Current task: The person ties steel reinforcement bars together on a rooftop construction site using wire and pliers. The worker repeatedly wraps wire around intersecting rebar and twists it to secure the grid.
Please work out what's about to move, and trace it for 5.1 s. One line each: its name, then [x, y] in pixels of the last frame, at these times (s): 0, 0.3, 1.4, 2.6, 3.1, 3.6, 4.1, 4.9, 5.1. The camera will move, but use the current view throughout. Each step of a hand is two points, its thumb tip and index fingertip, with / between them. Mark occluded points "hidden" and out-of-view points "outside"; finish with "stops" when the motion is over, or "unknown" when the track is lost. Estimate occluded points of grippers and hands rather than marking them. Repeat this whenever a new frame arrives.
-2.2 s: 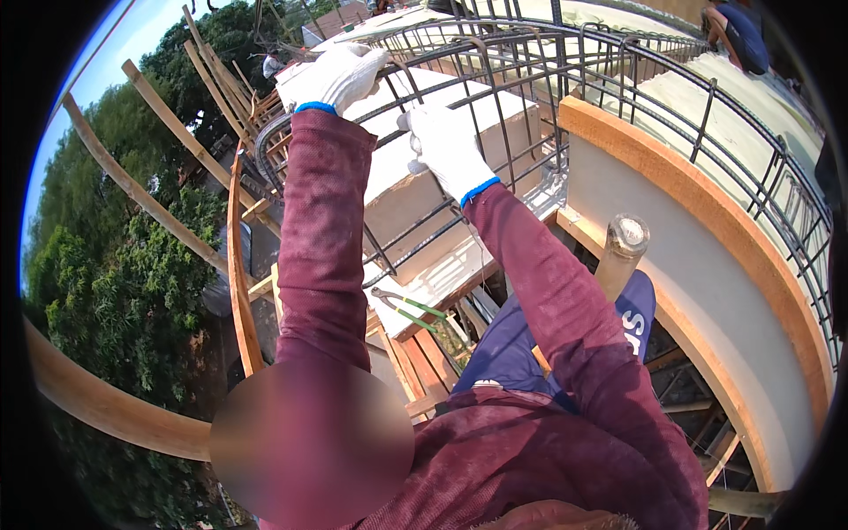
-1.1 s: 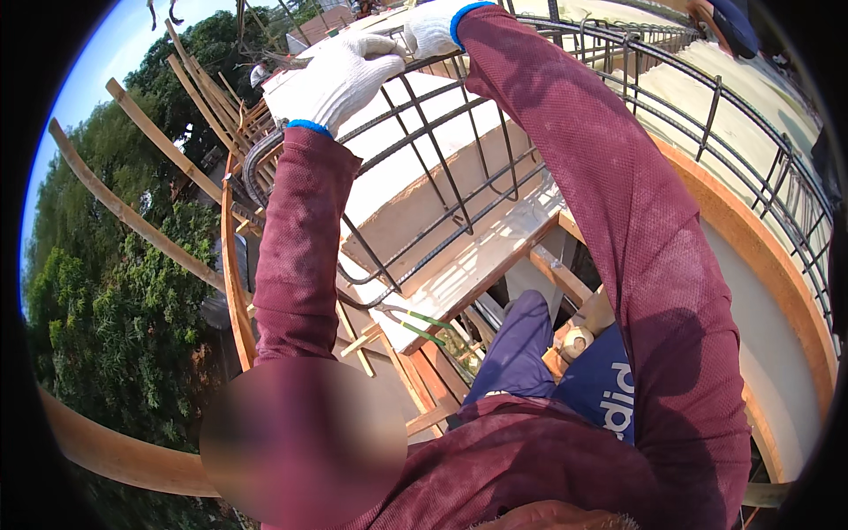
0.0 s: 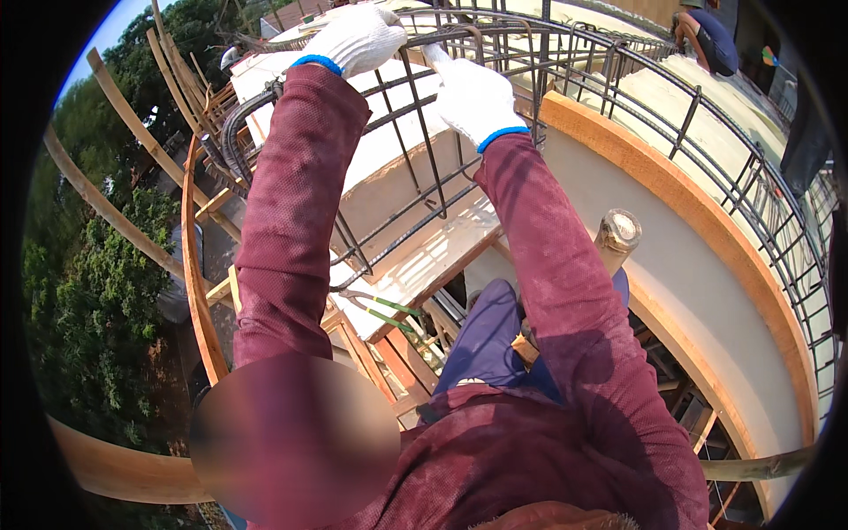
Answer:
left hand: [405, 34]/[397, 35] [395, 33]/[386, 36] [398, 42]/[394, 20] [393, 32]/outside [403, 42]/[408, 21] unknown
right hand: [446, 89]/[432, 60] [419, 73]/[423, 63] [430, 25]/[419, 5] outside [415, 46]/[410, 46] [462, 59]/[481, 53] [627, 177]/[619, 174] [598, 223]/[588, 215] [584, 197]/[579, 178]

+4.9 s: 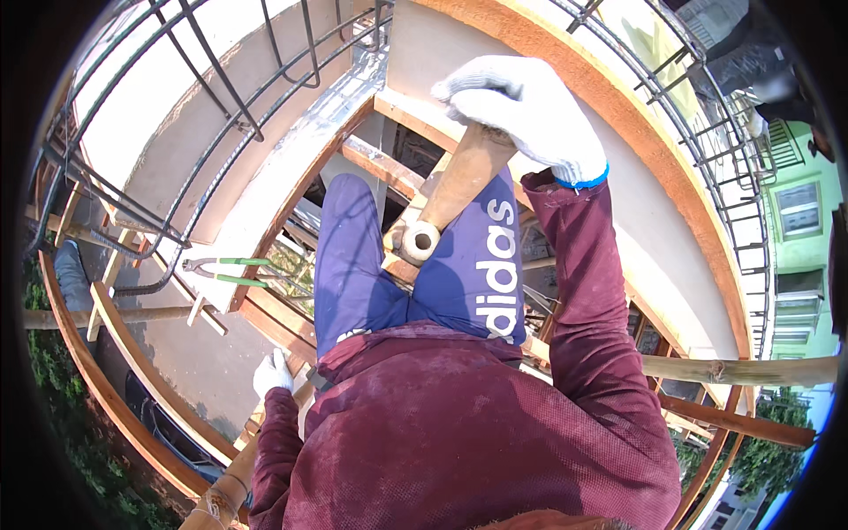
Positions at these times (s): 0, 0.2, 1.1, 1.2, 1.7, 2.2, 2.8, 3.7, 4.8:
green-handled pliers: [228, 269] [228, 269] [228, 269] [228, 269] [228, 269] [228, 269] [228, 269] [228, 269] [265, 298]
left hand: [277, 349]/[279, 361] [276, 354]/[278, 365] [282, 354]/[285, 369] [284, 360]/[286, 374] [288, 352]/[289, 362] [300, 358]/[301, 361] [295, 345]/[295, 347] [302, 356]/[304, 356] [311, 364]/[315, 367]
right hand: [460, 105]/[444, 96] [436, 71]/[425, 46] [548, 302]/[543, 315] [546, 305]/[544, 322] [545, 303]/[547, 317] [550, 303]/[555, 308] [550, 301]/[548, 315] [565, 291]/[563, 286] [307, 315]/[290, 313]

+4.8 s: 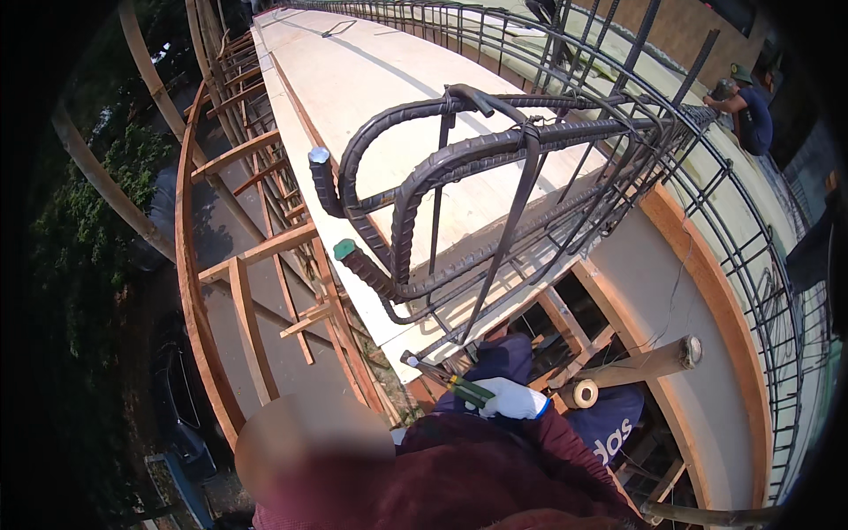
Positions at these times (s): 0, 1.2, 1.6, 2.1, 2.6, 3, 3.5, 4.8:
green-handled pliers: [450, 380] [717, 190] [702, 172] [695, 157] [696, 156] [696, 184] [692, 243] [656, 234]
thin steel tie wire: [678, 272] [678, 272] [678, 272] [678, 272] [617, 203] [578, 168] [603, 108] [642, 131]
left hand: [415, 437]/[413, 439] [605, 231]/[559, 152] [591, 126]/[593, 105] [602, 131]/[608, 117] [609, 153]/[621, 129] [613, 159]/[622, 134] [653, 278]/[631, 210] [691, 223]/[684, 231]
right hand: [482, 410]/[464, 401] [761, 227]/[757, 173] [751, 203]/[742, 147] [742, 189]/[741, 140] [743, 184]/[742, 129] [735, 236]/[740, 203] [712, 283]/[682, 277] [615, 307]/[621, 296]

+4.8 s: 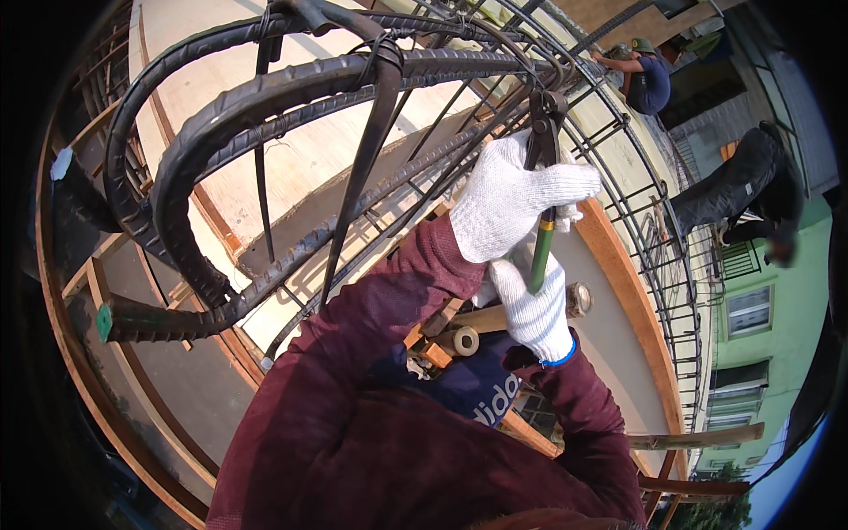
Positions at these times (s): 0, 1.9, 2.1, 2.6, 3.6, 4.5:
green-handled pliers: [545, 185] [581, 200] [599, 190] [629, 181] [544, 175] [565, 192]
thin steel tie wire: [530, 73] [544, 83] [550, 78] [549, 76] [533, 83] [529, 79]
left hand: [591, 177]/[579, 184] [563, 155]/[617, 136] [580, 126]/[629, 110] [581, 78]/[628, 125] [579, 202]/[553, 160] [578, 100]/[586, 130]
right hand: [492, 262]/[496, 247] [604, 327]/[573, 236] [637, 297]/[602, 225] [671, 253]/[657, 207] [502, 246]/[512, 215] [559, 271]/[578, 227]

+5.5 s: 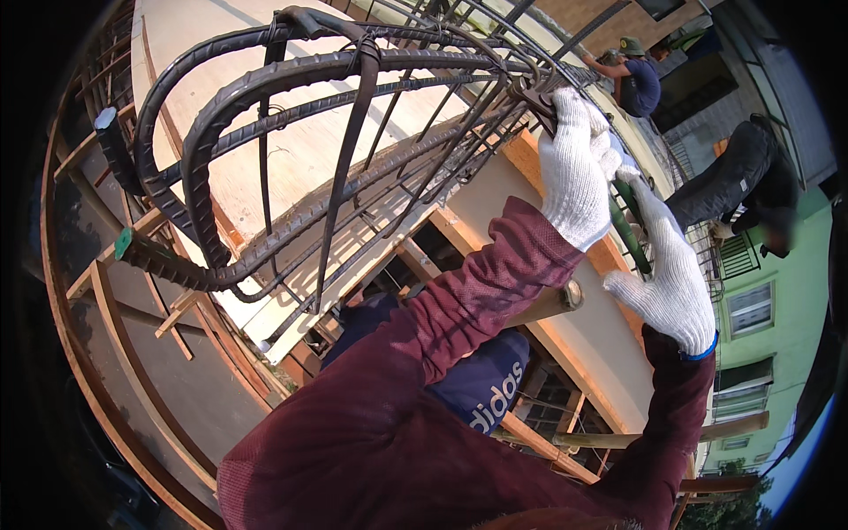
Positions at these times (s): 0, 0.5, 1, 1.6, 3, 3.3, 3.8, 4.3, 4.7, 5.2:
green-handled pliers: [596, 172] [595, 174] [600, 156] [603, 161] [437, 308] [439, 316] [446, 294] [478, 323] [660, 294] [652, 257]
thin steel tie wire: [510, 77] [532, 91] [520, 83] [519, 82] hidden hidden hidden [406, 321] [430, 366] [413, 350]
left hand: [560, 93]/[585, 126] [608, 133]/[622, 156] [595, 101]/[613, 131] [579, 91]/[604, 128] [423, 302]/[431, 308] [428, 309]/[430, 306] [427, 326]/[424, 299] [367, 289]/[383, 293] [411, 337]/[415, 350] [399, 321]/[405, 335]
right hand: [599, 281]/[633, 183] [631, 283]/[605, 275] [626, 204]/[642, 174] [625, 215]/[651, 164] [416, 370]/[393, 347] [411, 382]/[397, 338] [425, 344]/[426, 319] [437, 368]/[440, 338] [626, 324]/[639, 309] [635, 259]/[647, 263]

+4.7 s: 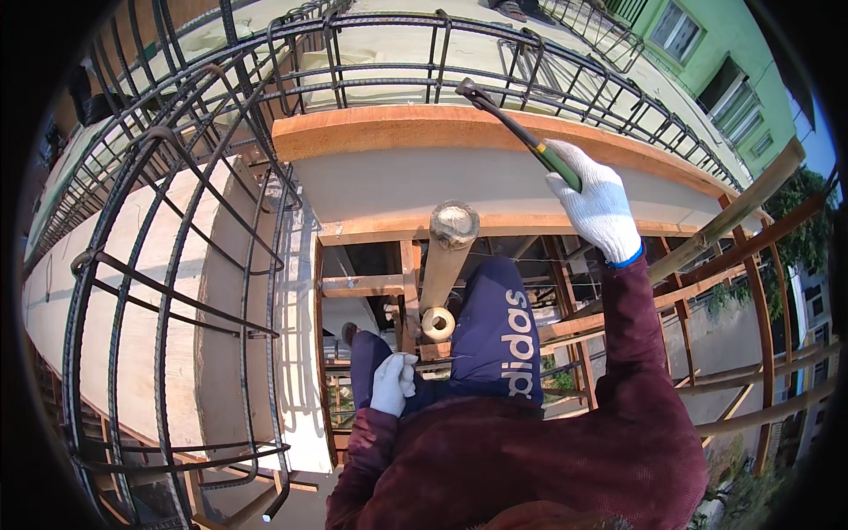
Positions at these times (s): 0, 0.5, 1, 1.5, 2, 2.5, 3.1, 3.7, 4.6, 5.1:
green-handled pliers: [527, 139] [503, 81] [486, 73] [498, 103] stops
thin steel tie wire: [435, 359] [413, 357] [411, 352] [367, 347] [373, 324] [361, 331] [364, 337] [348, 349] [144, 388] [138, 389]
left hand: [397, 355]/[412, 359] [379, 350]/[395, 353] [376, 346]/[397, 350] [336, 357]/[355, 354] [407, 365]/[421, 368] outside unknown
right hand: [552, 174]/[551, 144] [504, 93]/[521, 83] [472, 93]/[496, 79] [454, 317]/[436, 296] [381, 335]/[383, 350] [384, 341]/[373, 344] [382, 341]/[376, 346] [367, 356]/[358, 358] [181, 381]/[174, 381] [176, 370]/[167, 369]

